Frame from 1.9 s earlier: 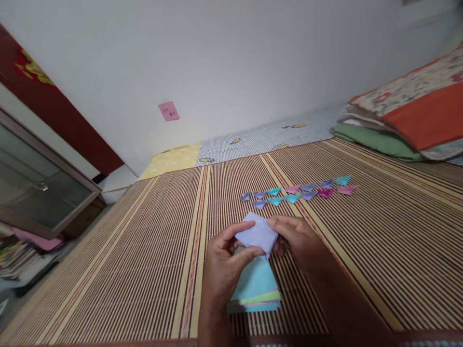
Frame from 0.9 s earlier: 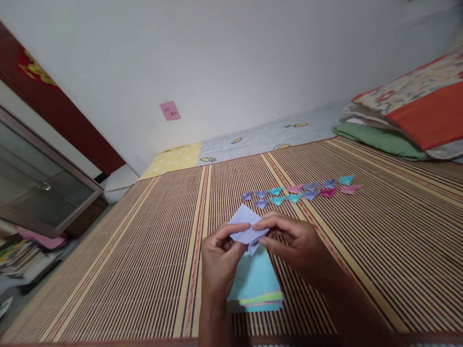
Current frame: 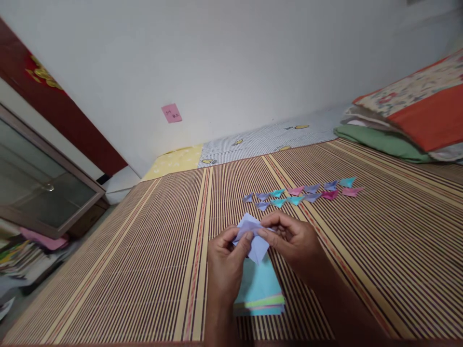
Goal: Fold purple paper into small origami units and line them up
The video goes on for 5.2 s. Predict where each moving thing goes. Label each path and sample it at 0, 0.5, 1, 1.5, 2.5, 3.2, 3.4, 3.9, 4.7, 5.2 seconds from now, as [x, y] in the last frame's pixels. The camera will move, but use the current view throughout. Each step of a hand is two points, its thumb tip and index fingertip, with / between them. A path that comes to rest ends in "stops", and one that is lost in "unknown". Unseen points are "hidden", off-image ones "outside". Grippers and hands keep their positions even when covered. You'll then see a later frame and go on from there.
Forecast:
left hand: [254, 232]/[254, 245] [254, 232]/[255, 247] [250, 230]/[249, 231] [258, 235]/[262, 249] [260, 233]/[260, 237] [261, 234]/[259, 241] [259, 233]/[256, 235] [257, 230]/[250, 235] [264, 234]/[257, 235] [261, 230]/[256, 236]
right hand: [259, 229]/[261, 230] [261, 232]/[261, 227] [264, 235]/[258, 236] [261, 232]/[263, 240] [261, 229]/[263, 237] [264, 226]/[265, 237] [264, 225]/[265, 235] [267, 225]/[269, 235] stops

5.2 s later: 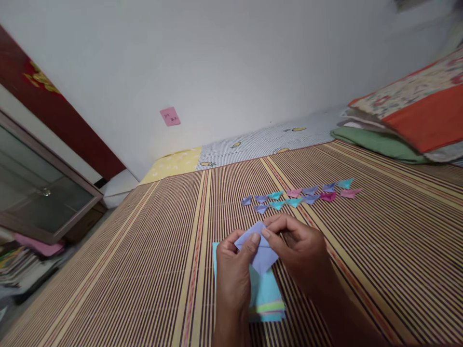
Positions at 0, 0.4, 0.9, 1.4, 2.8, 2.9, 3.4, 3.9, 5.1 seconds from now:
purple origami paper: [260, 246] [260, 246] [257, 246] [250, 242] [255, 248] [255, 249] [262, 257] [263, 246] [254, 248]
left hand: [260, 234]/[254, 240] [263, 237]/[256, 246] [257, 235]/[249, 243] [250, 231]/[243, 239] [255, 237]/[250, 245] [256, 237]/[251, 246] [266, 244]/[257, 253] [257, 238]/[256, 245] [253, 240]/[249, 250]
right hand: [264, 230]/[269, 237] [264, 230]/[269, 237] [266, 223]/[268, 228] [264, 240]/[266, 238] [261, 238]/[268, 246] [261, 238]/[268, 247] [259, 234]/[262, 239] [266, 227]/[270, 239] [254, 247]/[266, 255]

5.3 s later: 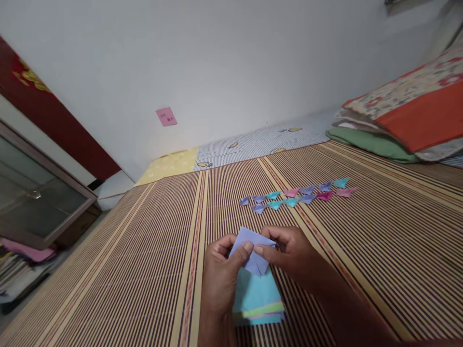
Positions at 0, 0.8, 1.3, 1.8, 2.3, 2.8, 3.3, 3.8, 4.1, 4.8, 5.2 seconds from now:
purple origami paper: [253, 251] [260, 253] [266, 253] [254, 228] [264, 231] [267, 234] [264, 227] [243, 243] [238, 240] [243, 234] [244, 240]
left hand: [252, 242]/[248, 252] [258, 241]/[253, 252] [255, 239]/[248, 254] [241, 231]/[242, 245] [269, 245]/[265, 256] [274, 245]/[274, 242] [255, 234]/[250, 226] [241, 237]/[238, 223] [235, 235]/[239, 230] [245, 235]/[244, 237] [246, 236]/[248, 247]
right hand: [254, 245]/[265, 257] [257, 248]/[264, 257] [266, 239]/[272, 252] [259, 225]/[252, 224] [261, 233]/[258, 229] [263, 238]/[258, 235] [267, 229]/[266, 235] [254, 241]/[244, 244] [252, 242]/[243, 246] [252, 235]/[252, 247] [251, 237]/[255, 247]

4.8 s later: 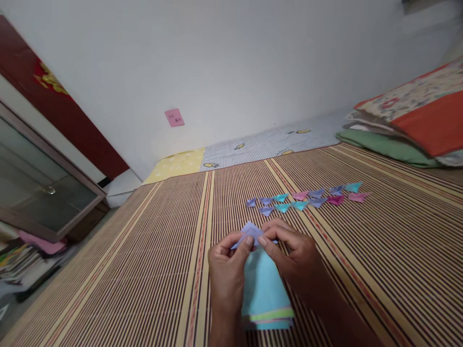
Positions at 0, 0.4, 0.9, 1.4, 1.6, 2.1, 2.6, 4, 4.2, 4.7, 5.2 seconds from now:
purple origami paper: [252, 235] [252, 241] [254, 240] [256, 235] [256, 235] [259, 236] [262, 235] [265, 252] [266, 253] [270, 260] [262, 247]
left hand: [254, 237]/[252, 238] [255, 238]/[257, 249] [257, 237]/[251, 247] [255, 234]/[249, 233] [255, 234]/[251, 232] [257, 232]/[253, 229] [255, 233]/[256, 227] [264, 243]/[264, 252] [265, 244]/[264, 254] [271, 253]/[267, 261] [258, 241]/[255, 247]
right hand: [261, 236]/[261, 249] [260, 239]/[264, 249] [262, 238]/[269, 250] [268, 232]/[274, 243] [268, 231]/[273, 243] [269, 232]/[275, 243] [271, 230]/[278, 240] [268, 244]/[273, 253] [266, 245]/[274, 254] [267, 250]/[269, 242] [263, 257]/[270, 258]

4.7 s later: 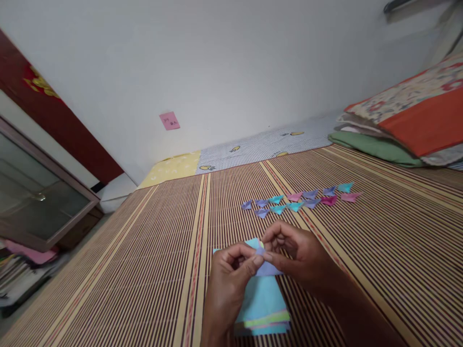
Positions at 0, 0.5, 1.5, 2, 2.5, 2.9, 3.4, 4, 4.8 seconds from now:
purple origami paper: [265, 264] [257, 251] [258, 252] [265, 254] [257, 254] [264, 262] [262, 249] [265, 250] [274, 246]
left hand: [265, 257]/[262, 265] [253, 245]/[250, 251] [255, 246]/[252, 252] [262, 248]/[261, 257] [252, 247]/[250, 254] [266, 252]/[261, 260] [269, 249]/[268, 258] [276, 261]/[268, 260] [249, 243]/[265, 254]
right hand: [262, 253]/[264, 246] [258, 261]/[265, 261] [266, 248]/[268, 254] [262, 259]/[272, 271] [265, 257]/[276, 276] [259, 245]/[262, 253] [271, 231]/[271, 240] [273, 229]/[274, 240] [277, 227]/[278, 238]

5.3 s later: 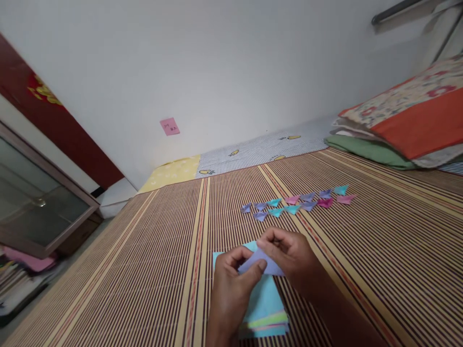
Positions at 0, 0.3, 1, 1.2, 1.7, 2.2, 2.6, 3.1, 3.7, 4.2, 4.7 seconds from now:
purple origami paper: [263, 262] [259, 261] [251, 251] [249, 247] [247, 246] [253, 247] [257, 246] [262, 240] [252, 243] [247, 240] [246, 246]
left hand: [265, 259]/[258, 270] [265, 258]/[256, 270] [255, 248]/[253, 261] [250, 244]/[249, 259] [247, 242]/[244, 242] [251, 242]/[249, 243] [255, 241]/[250, 238] [252, 239]/[240, 235] [248, 245]/[250, 238] [247, 245]/[242, 234] [244, 249]/[238, 241]
right hand: [260, 238]/[264, 252] [255, 245]/[258, 256] [258, 249]/[265, 262] [257, 251]/[266, 264] [262, 240]/[256, 229] [258, 248]/[249, 234] [263, 247]/[250, 234] [274, 237]/[261, 233] [261, 243]/[257, 234] [258, 241]/[256, 234] [260, 246]/[256, 244]

